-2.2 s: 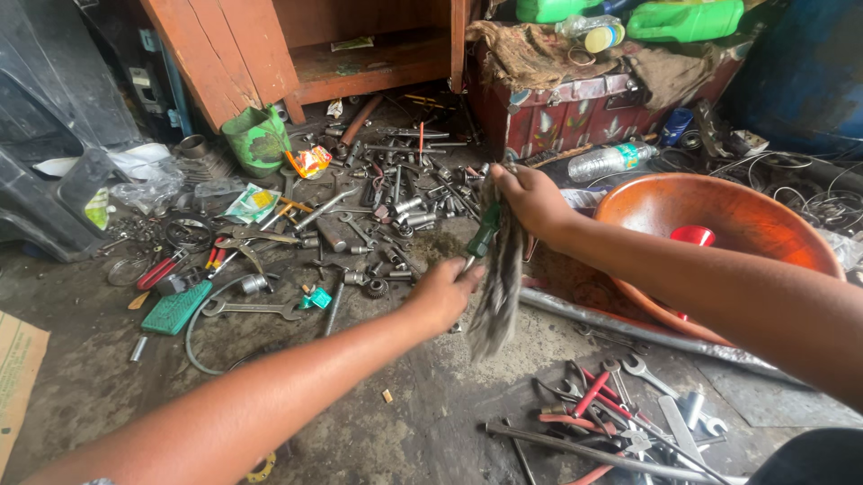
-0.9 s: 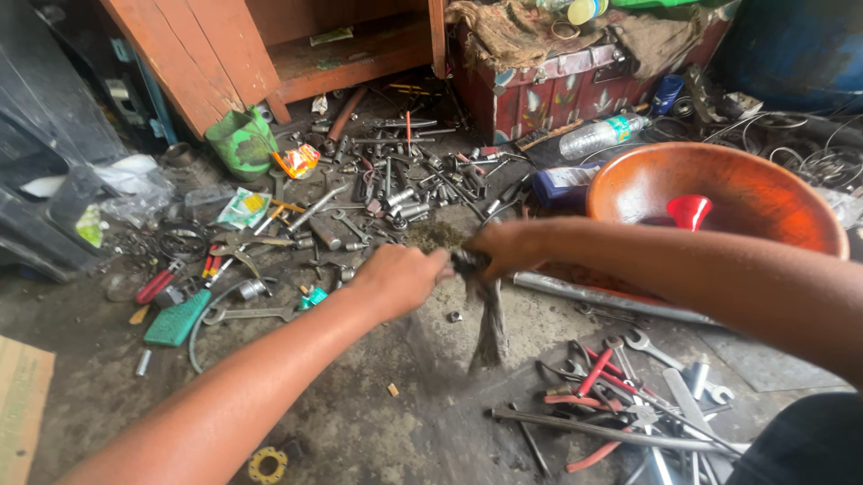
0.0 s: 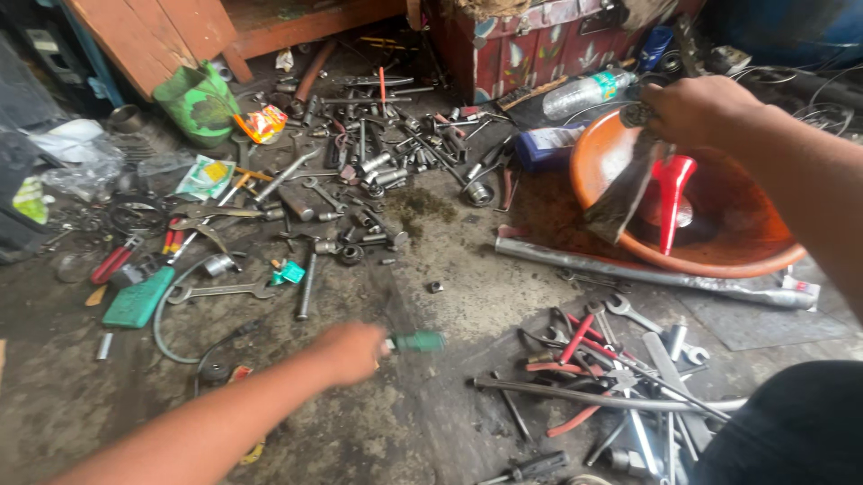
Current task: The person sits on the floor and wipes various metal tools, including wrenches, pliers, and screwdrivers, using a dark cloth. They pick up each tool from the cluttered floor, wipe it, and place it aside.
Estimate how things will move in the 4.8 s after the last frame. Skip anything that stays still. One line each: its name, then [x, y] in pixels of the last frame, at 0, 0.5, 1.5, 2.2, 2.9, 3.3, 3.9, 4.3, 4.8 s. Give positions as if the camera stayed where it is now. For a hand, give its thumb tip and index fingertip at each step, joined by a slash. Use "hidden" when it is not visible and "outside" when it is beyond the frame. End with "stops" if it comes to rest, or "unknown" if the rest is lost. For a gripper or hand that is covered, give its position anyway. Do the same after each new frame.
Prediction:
dark dirty cloth: [626, 182] [582, 188] [584, 212] [531, 213] [545, 201] [545, 198] [519, 198] [531, 204] [524, 194]
green-handled screwdriver: [405, 344] [582, 385] stops
silver open-end wrench: hidden hidden hidden hidden hidden hidden [364, 184] [362, 192] [360, 202]
left hand: [382, 354]/[377, 351] [497, 384]/[517, 341] [351, 373]/[352, 368] [369, 248]/[371, 245] [389, 206]/[387, 193] [376, 202]/[381, 197] [384, 196]/[372, 195] [376, 201]/[368, 205] [389, 218]/[383, 224]
right hand: [650, 126]/[652, 101] [607, 141]/[605, 126] [585, 177]/[566, 175] [518, 184]/[501, 186] [553, 180]/[538, 179] [563, 179]/[547, 180] [526, 184]/[511, 181] [549, 185]/[533, 181] [527, 172]/[511, 169]

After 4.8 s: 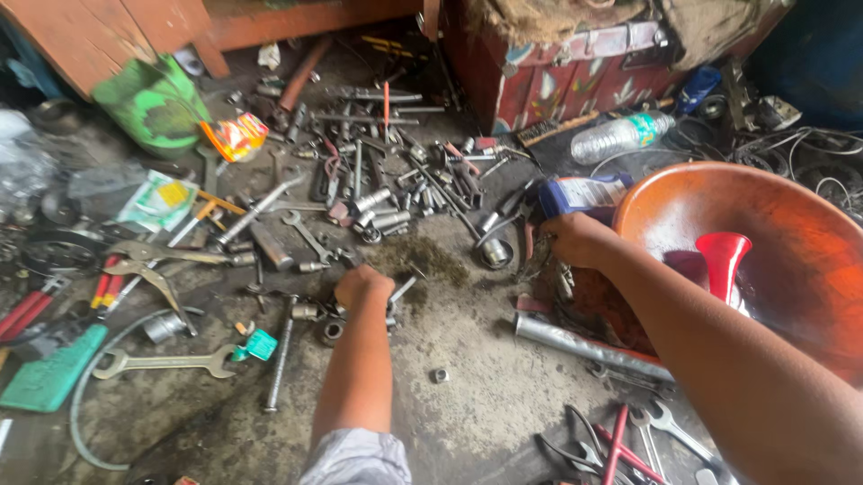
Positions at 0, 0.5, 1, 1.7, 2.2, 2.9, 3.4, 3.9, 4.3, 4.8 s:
dark dirty cloth: [556, 273] [580, 266] [552, 296] [526, 324] [614, 339] [435, 448] [515, 442] [499, 431] outside [535, 432]
silver open-end wrench: [348, 263] [390, 289] [461, 334] [448, 347] [448, 374] [440, 358] [461, 351] [437, 337] [437, 387] [451, 323]
left hand: [384, 287]/[375, 292] [367, 294]/[363, 287] [454, 332]/[451, 305] [422, 351]/[425, 341] [416, 381]/[421, 371] [433, 367]/[427, 364] [449, 365]/[434, 375] [404, 356]/[394, 372] [418, 393]/[398, 407] [425, 333]/[409, 348]
right hand: [562, 247]/[541, 238] [573, 230]/[557, 222] [570, 256]/[560, 243] [549, 255]/[537, 232] [576, 244]/[583, 243] [472, 376]/[449, 356] [519, 350]/[500, 335] [511, 361]/[487, 334] [492, 398]/[460, 373] [510, 322]/[501, 305]

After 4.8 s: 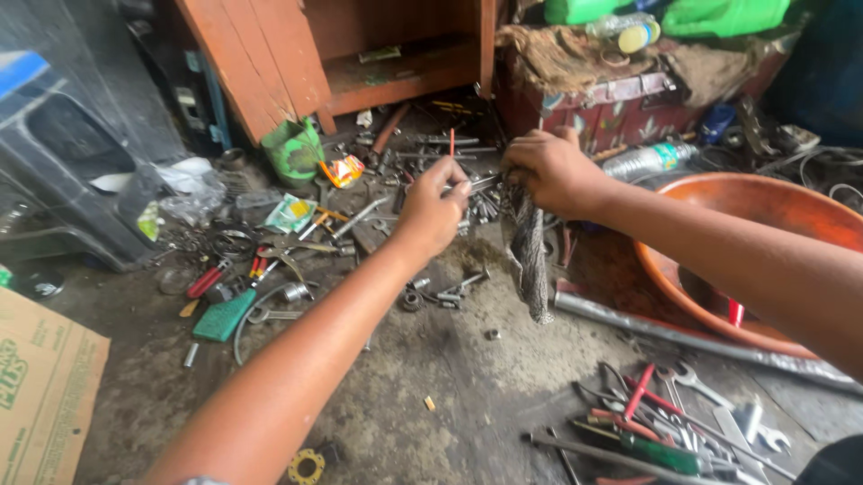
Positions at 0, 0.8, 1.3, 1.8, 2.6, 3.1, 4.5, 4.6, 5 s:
dark dirty cloth: [527, 245] [522, 261] [502, 249] [516, 263] [498, 242] [509, 214] [483, 277] [501, 273] [478, 268]
silver open-end wrench: [481, 182] [481, 182] [468, 212] [462, 199] [461, 179] [476, 181] [457, 174] [447, 171] [456, 152]
left hand: [469, 186]/[461, 192] [474, 184]/[465, 192] [449, 214]/[440, 220] [439, 210]/[442, 220] [442, 180]/[443, 192] [465, 187]/[463, 204] [465, 200]/[467, 215] [465, 203]/[466, 219] [472, 185]/[475, 196]
right hand: [510, 183]/[505, 174] [514, 184]/[507, 173] [498, 217]/[495, 207] [490, 195]/[493, 194] [499, 168]/[495, 159] [529, 132]/[533, 152] [474, 219]/[468, 221] [473, 219]/[470, 220] [460, 232]/[471, 187]

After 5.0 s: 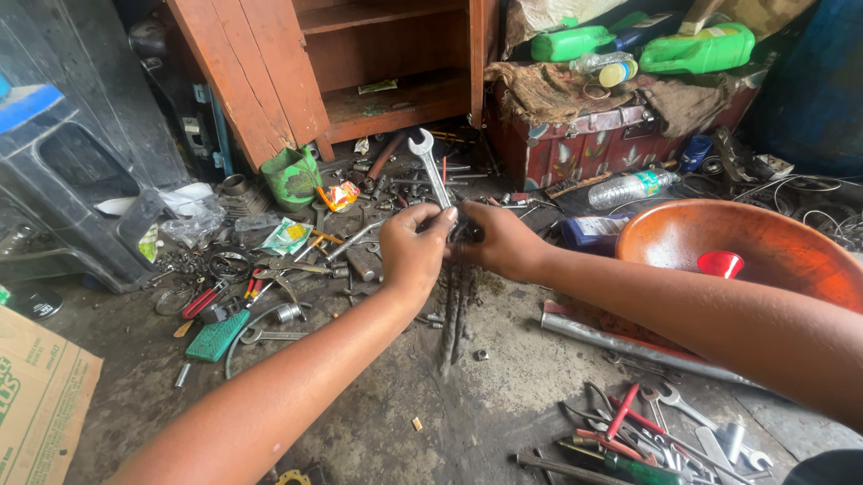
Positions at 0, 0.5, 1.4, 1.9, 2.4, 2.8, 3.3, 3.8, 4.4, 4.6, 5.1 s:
dark dirty cloth: [458, 290] [481, 278] [617, 263] [611, 258] [631, 280] [597, 257] [538, 298] [537, 292] [523, 289] [532, 291] [548, 294]
silver open-end wrench: [436, 182] [434, 184] [514, 381] [601, 385] hidden hidden hidden hidden hidden hidden hidden
left hand: [451, 212]/[454, 222] [456, 212]/[453, 230] [472, 382]/[488, 368] [574, 374]/[575, 374] [429, 351]/[423, 342] [362, 359]/[356, 348] [416, 320]/[416, 317] [472, 272]/[471, 275] [441, 302]/[444, 294] stops
right hand: [441, 255]/[452, 214] [481, 202]/[475, 219] [615, 215]/[626, 211] [615, 218]/[622, 214] [647, 246]/[643, 249] [608, 212]/[597, 213] [522, 260]/[528, 259] [540, 253]/[544, 256] [529, 261]/[523, 259] [541, 254]/[540, 255] [552, 254]/[564, 255]

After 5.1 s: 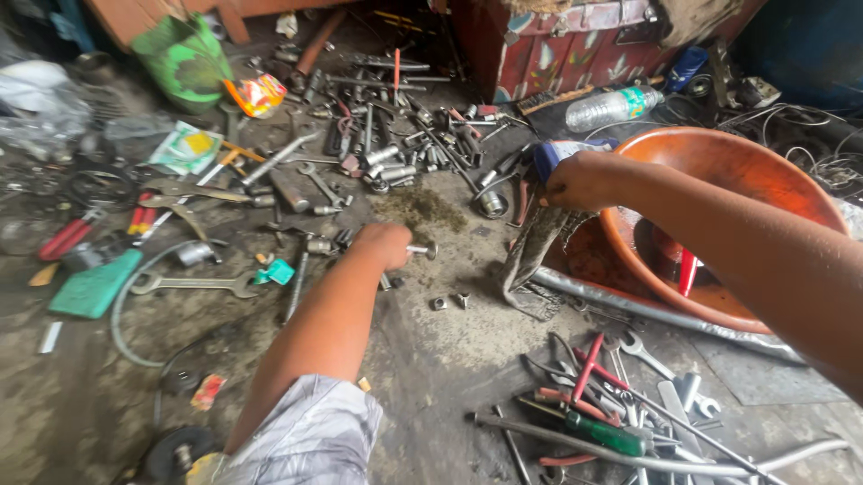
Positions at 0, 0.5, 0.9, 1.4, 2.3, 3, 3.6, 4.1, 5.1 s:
dark dirty cloth: [537, 253] [548, 221] [496, 197] [495, 263] [458, 335] [458, 351] [466, 259] [467, 293] [532, 152]
metal rod tool with T-shaped head: [419, 249] [465, 203] [448, 164] [456, 205] [455, 233] [449, 286] [431, 225] [420, 223] [450, 235]
left hand: [406, 255]/[400, 250] [448, 212]/[442, 209] [423, 166]/[419, 183] [449, 179]/[439, 205] [442, 230]/[435, 235] [441, 266]/[420, 294] [430, 237]/[428, 254] [437, 218]/[436, 247] [457, 113]/[467, 166]
right hand: [548, 205]/[560, 205] [553, 140]/[549, 152] [539, 186]/[508, 177] [488, 167]/[508, 113] [470, 216]/[465, 195] [486, 265]/[472, 264] [494, 198]/[468, 192] [467, 150]/[505, 192] outside/[551, 25]

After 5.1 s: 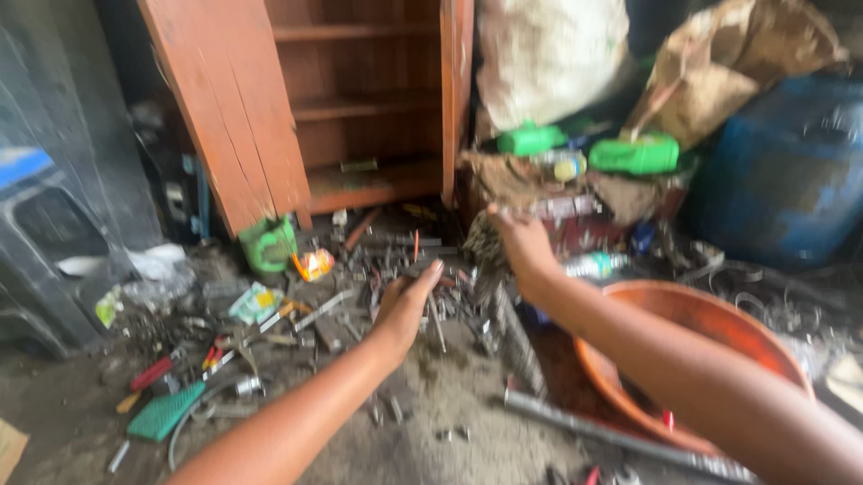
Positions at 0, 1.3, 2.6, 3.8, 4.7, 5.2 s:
dark dirty cloth: [496, 283] [456, 373] [465, 326] [561, 355] [582, 351] [553, 354]
metal rod tool with T-shaped head: [436, 318] [427, 295] [444, 315] hidden hidden hidden
left hand: [440, 264]/[450, 289] [430, 291]/[407, 279] [442, 329]/[435, 303] [402, 375]/[392, 374] [425, 429]/[418, 418] [384, 415]/[376, 408]
right hand: [495, 208]/[498, 219] [441, 314]/[437, 304] [460, 327]/[466, 322] [570, 325]/[568, 321] [606, 326]/[606, 318] [557, 292]/[566, 288]

